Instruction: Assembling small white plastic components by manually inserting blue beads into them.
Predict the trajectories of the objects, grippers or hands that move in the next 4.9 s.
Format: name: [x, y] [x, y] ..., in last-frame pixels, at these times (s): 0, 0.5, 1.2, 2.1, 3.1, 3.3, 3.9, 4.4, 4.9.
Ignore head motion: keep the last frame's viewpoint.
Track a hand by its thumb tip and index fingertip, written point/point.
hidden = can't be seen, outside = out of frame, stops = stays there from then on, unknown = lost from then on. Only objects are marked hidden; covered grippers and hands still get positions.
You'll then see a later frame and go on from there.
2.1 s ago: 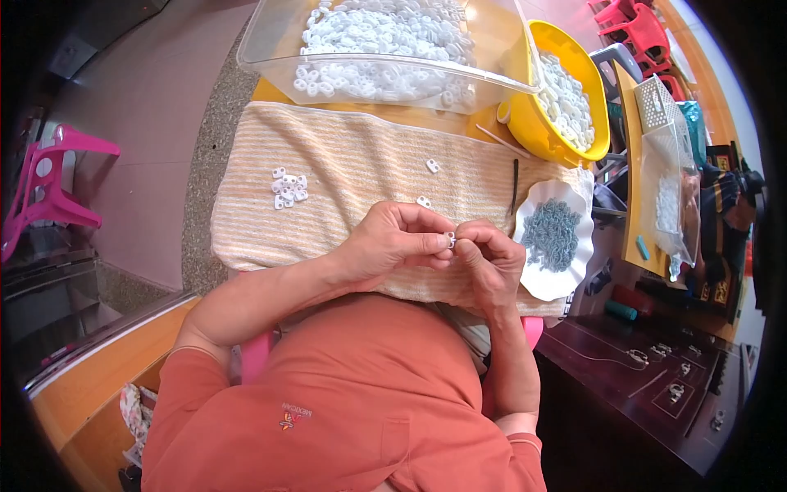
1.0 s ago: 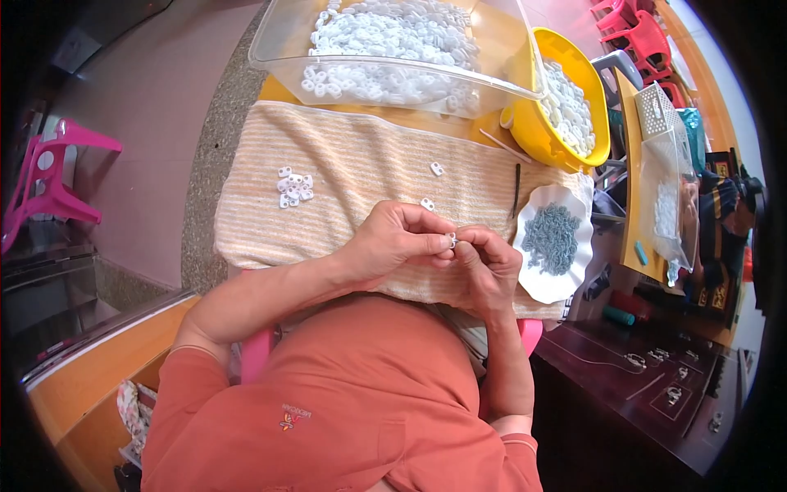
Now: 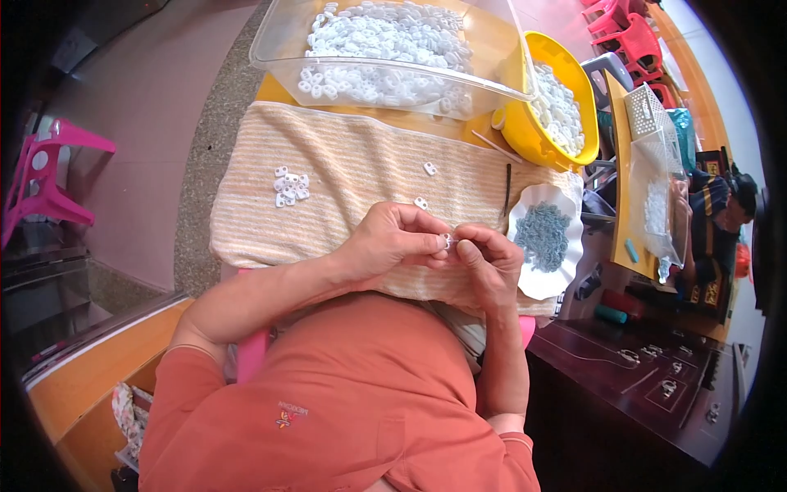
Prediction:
small white plastic component: [446, 242] [448, 242] [445, 242] [448, 242] [453, 242] [454, 240] [447, 229] [439, 224] [437, 221]
white plastic component with blue beads: hidden hidden hidden hidden hidden hidden [534, 81] [499, 179] [484, 197]
left hand: [442, 239]/[448, 234] [441, 241]/[448, 235] [443, 242]/[447, 237] [446, 244]/[449, 239] [451, 245]/[455, 238] [450, 243]/[455, 237] [440, 229]/[445, 225] [432, 225]/[438, 219] [433, 222]/[437, 215]
right hand: [462, 244]/[457, 234] [459, 245]/[455, 238] [577, 145]/[578, 138] [568, 98]/[569, 90] [425, 77]/[410, 74] [421, 69]/[411, 70] [524, 97]/[528, 61] [491, 190]/[497, 163] [483, 203]/[482, 185]

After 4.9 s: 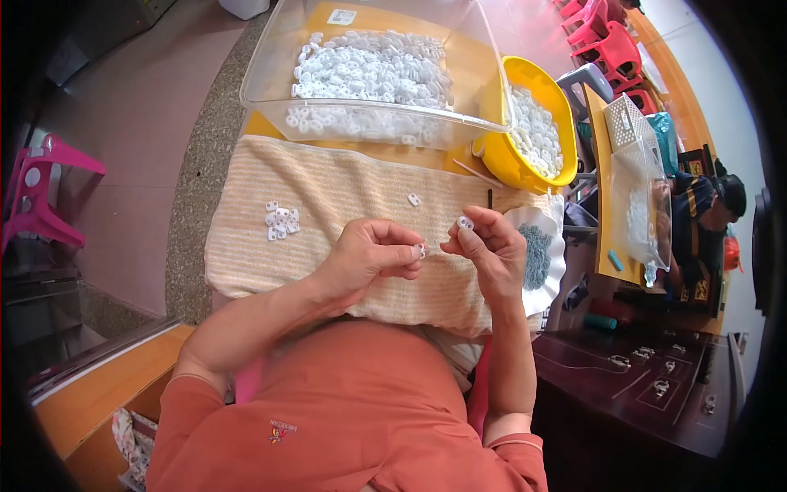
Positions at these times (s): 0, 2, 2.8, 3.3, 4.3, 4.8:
white plastic component with blue beads: [465, 224] [438, 249] [439, 251] [438, 251] [437, 252] [432, 255]
right hand: [464, 230]/[463, 212] [440, 255]/[439, 239] [442, 258]/[440, 238] [442, 258]/[440, 238] [440, 258]/[437, 240] [437, 261]/[433, 242]

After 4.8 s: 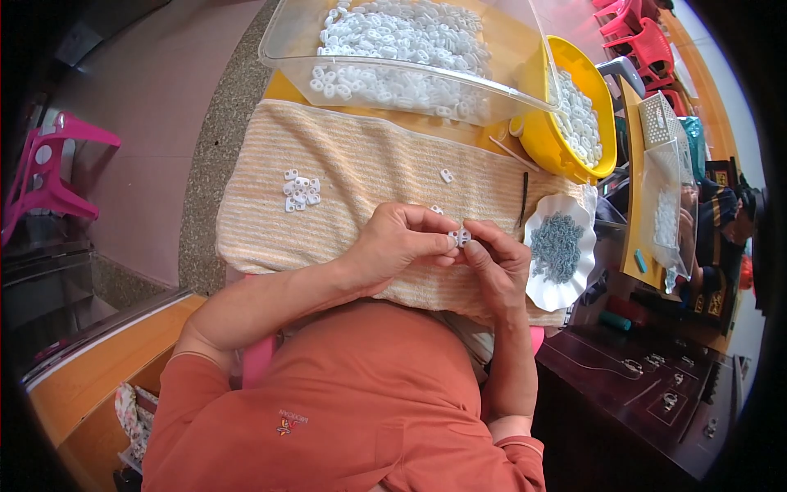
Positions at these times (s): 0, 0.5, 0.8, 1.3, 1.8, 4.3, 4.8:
white plastic component with blue beads: [462, 237] [462, 240] [463, 240] [464, 238] [465, 236] [466, 248] [471, 251]
left hand: [451, 239]/[457, 231] [453, 240]/[458, 232] [453, 241]/[458, 233] [453, 241]/[457, 236] [453, 240]/[457, 234] [454, 245]/[457, 242] [458, 248]/[456, 248]

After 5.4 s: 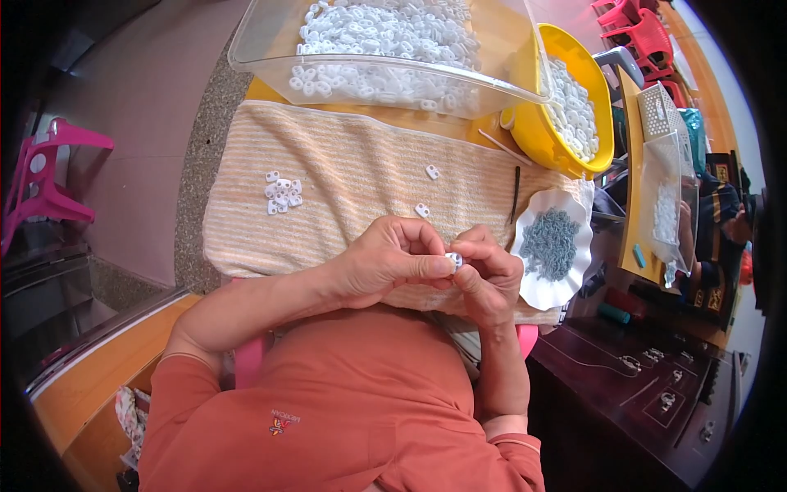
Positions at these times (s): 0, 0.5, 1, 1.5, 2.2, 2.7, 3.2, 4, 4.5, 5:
white plastic component with blue beads: [456, 260] [452, 253] [530, 227] hidden hidden hidden hidden hidden hidden hidden
clear plastic bin of white components: [391, 44] [391, 44] [391, 44] [391, 44] outside outside outside [378, 3] [403, 25] [403, 25]
left hand: [445, 261]/[442, 261] [445, 258]/[442, 255] [446, 249]/[446, 249] [451, 253]/[450, 250] [453, 261]/[450, 260] [456, 261]/[449, 255] [454, 253]/[447, 249] [448, 239]/[444, 237] [455, 248]/[453, 243] [455, 252]/[452, 245]
right hand: [445, 272]/[448, 248] [445, 267]/[445, 240] [528, 230]/[537, 219] [500, 111]/[517, 67] [467, 92]/[509, 104] [474, 95]/[518, 105] [472, 92]/[520, 106] [475, 101]/[500, 105] [427, 21]/[451, 9] [361, 36]/[386, 1]

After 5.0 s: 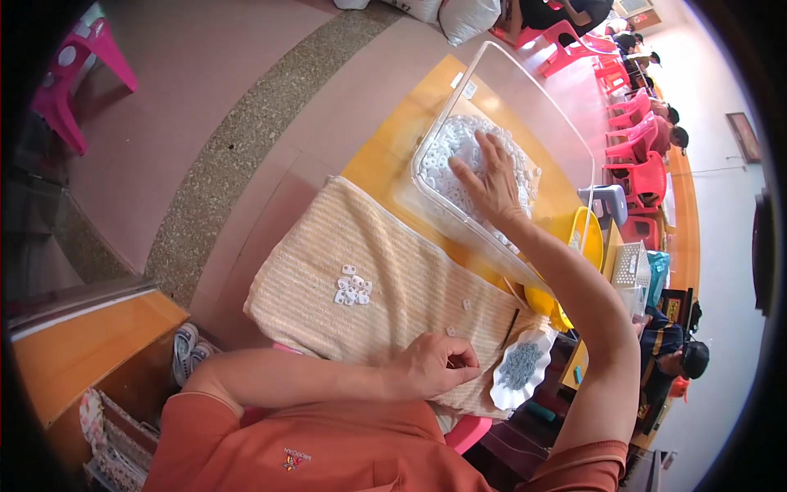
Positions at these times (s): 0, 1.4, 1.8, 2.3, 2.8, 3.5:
left hand: [473, 371]/[470, 365] [472, 356]/[467, 354] [460, 324]/[464, 313] [453, 321]/[458, 312] [466, 315]/[467, 311] [440, 334]/[445, 329]
right hand: [456, 164]/[482, 134] [558, 172]/[559, 172] [550, 303]/[538, 304] [519, 303]/[500, 307] [510, 299]/[490, 302] [510, 298]/[490, 298]

